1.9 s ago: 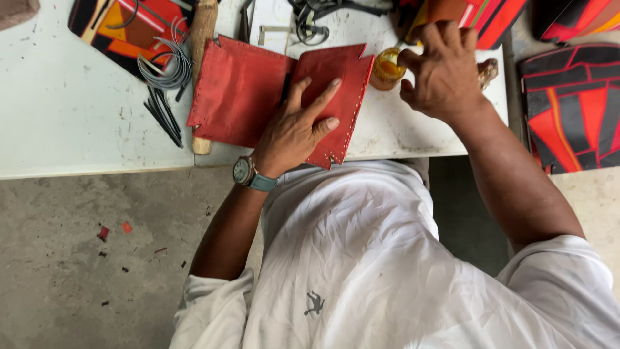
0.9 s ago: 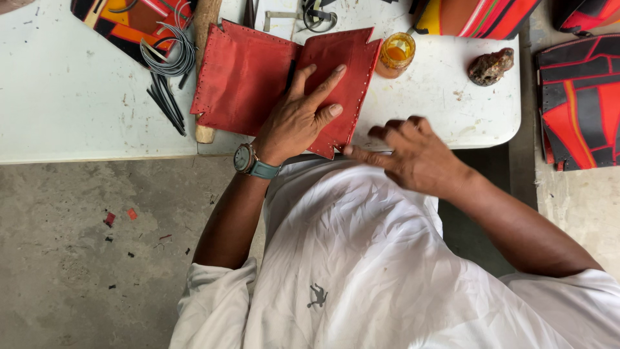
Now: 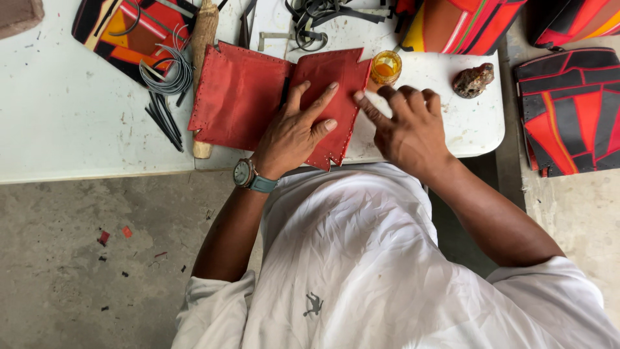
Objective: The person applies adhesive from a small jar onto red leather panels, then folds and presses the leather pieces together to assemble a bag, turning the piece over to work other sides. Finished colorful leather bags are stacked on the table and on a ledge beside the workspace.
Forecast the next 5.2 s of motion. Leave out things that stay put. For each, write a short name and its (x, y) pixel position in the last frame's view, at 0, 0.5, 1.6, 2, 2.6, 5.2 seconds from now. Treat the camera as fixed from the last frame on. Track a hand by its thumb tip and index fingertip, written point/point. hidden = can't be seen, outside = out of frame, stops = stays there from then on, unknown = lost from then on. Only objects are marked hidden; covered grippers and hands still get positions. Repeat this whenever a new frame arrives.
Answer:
red-lined patchwork leather bag piece: (281, 103) (281, 103) (287, 102) (287, 100) (291, 88) outside
left hand: (335, 125)/(334, 85) (335, 125)/(335, 85) (245, 160)/(231, 148) (246, 133)/(214, 121) (249, 109)/(221, 94) outside
right hand: (384, 125)/(363, 88) (396, 86)/(384, 48) (370, 99)/(402, 18) (370, 103)/(404, 23) (386, 107)/(425, 34) (604, 193)/outside

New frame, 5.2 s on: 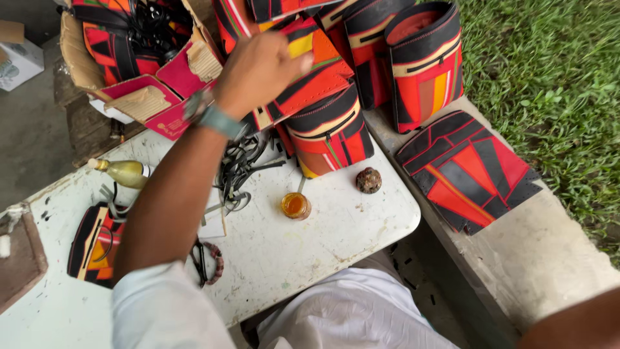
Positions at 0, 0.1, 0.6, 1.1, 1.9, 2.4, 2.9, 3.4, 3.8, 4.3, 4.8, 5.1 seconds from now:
red-lined patchwork leather bag piece: (305, 73) (313, 81) (307, 91) (300, 87) (283, 99) (266, 101) (297, 56) (303, 68) stops
left hand: (312, 57)/(279, 67) (346, 36)/(309, 54) (337, 64)/(324, 75) (333, 89)/(318, 65) (306, 45)/(281, 63) (288, 139)/(263, 106) (308, 87)/(306, 56) outside outside/(154, 331) (314, 253)/(311, 249) (108, 248)/(83, 267) (124, 236)/(94, 262)
right hand: (567, 196)/outside (557, 174)/outside (361, 111)/(399, 60) (337, 72)/(370, 19) (330, 85)/(356, 20) (357, 103)/(392, 47) (391, 88)/(453, 42) (435, 126)/(493, 92) (363, 186)/(402, 138) (364, 183)/(379, 142) (342, 202)/(346, 159) (353, 198)/(362, 157)

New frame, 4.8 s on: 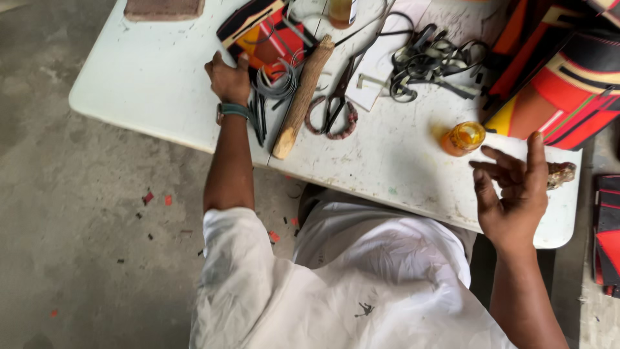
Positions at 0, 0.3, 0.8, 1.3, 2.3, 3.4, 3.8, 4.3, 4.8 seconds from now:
red-lined patchwork leather bag piece: (263, 37) (260, 34) outside (383, 140) (364, 127) (364, 129) (358, 144) stops
short curved gray strip: (260, 31) (260, 31) outside (382, 144) (373, 144) (370, 152) hidden hidden hidden
left hand: (248, 43)/(217, 42) (261, 46)/(225, 46) outside (347, 161)/(343, 152) (390, 103)/(387, 92) (364, 149)/(367, 143) (282, 64)/(284, 42) (269, 50)/(270, 44) (263, 41)/(255, 26)
right hand: (478, 174)/(537, 140) (486, 180)/(551, 151) (472, 178)/(534, 141) (424, 160)/(487, 108) (400, 149)/(448, 111) (409, 121)/(441, 86) (407, 134)/(449, 94) (411, 137)/(448, 103) (411, 140)/(448, 106)

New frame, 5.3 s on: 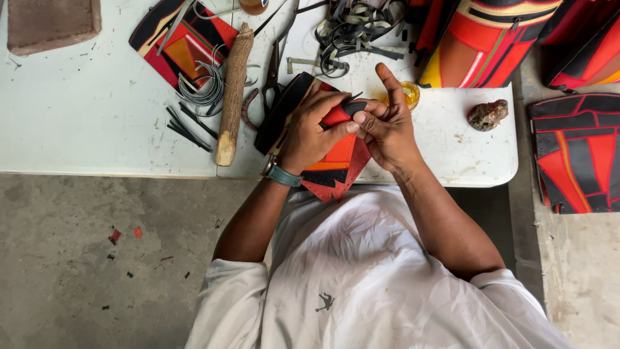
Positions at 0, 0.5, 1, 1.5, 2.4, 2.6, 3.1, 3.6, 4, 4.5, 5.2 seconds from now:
red-lined patchwork leather bag piece: (318, 138) (313, 136) (315, 130) (325, 128) (327, 132) (326, 130) (328, 128) (314, 105) (328, 118) (323, 111) (310, 113)
left hand: (354, 124)/(344, 96) (349, 122)/(342, 107) (342, 115)/(343, 97) (348, 111)/(349, 98) (357, 105)/(355, 95) (355, 106)/(354, 97) (353, 109)/(350, 97) (344, 140)/(352, 127) (313, 68)/(300, 65) (329, 114)/(301, 62) (350, 128)/(349, 104)
right hand: (360, 112)/(380, 62) (392, 124)/(400, 101) (410, 125)/(415, 94) (376, 161)/(378, 100) (374, 137)/(379, 114) (370, 135)/(374, 100) (374, 137)/(376, 94) (362, 76)/(386, 14) (367, 150)/(395, 68) (349, 135)/(382, 73) (404, 115)/(405, 101)

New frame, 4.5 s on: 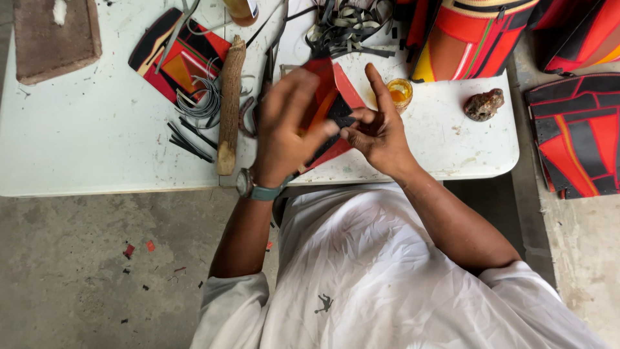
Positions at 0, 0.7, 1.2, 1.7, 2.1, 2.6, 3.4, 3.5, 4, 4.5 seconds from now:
red-lined patchwork leather bag piece: (320, 114) (307, 118) (287, 109) (293, 115) (304, 127) stops
left hand: (325, 117)/(293, 68) (347, 129)/(344, 106) (345, 104)/(327, 104) (345, 103)/(328, 100) (352, 104)/(331, 105) (357, 102)/(340, 105) (362, 106)/(347, 103) stops
right hand: (347, 136)/(376, 72) (402, 111)/(402, 97) (368, 146)/(369, 88) (401, 112)/(400, 78) (387, 118)/(398, 92) (406, 136)/(406, 90) (382, 137)/(363, 107) (385, 132)/(376, 107) (384, 131)/(373, 111) (387, 128)/(371, 95)

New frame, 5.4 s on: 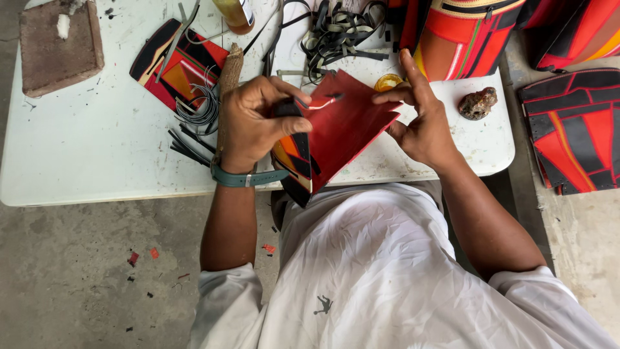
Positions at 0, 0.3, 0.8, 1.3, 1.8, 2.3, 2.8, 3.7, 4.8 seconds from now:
red-lined patchwork leather bag piece: (329, 131) (305, 117) (312, 99) (315, 131) (316, 130) (320, 135) (319, 136) (313, 136) (319, 139)
left hand: (308, 122)/(288, 107) (268, 64)/(263, 49) (354, 110)/(332, 66) (336, 107)/(324, 93) (334, 109)/(327, 102) (341, 105)/(334, 101) (340, 101)/(334, 96) stops
right hand: (389, 125)/(408, 49) (370, 117)/(400, 36) (352, 94)/(370, 26) (390, 118)/(393, 89) (388, 113)/(396, 86) (388, 133)/(392, 90) (356, 130)/(355, 87) (369, 120)/(361, 88) (394, 102)/(389, 86)

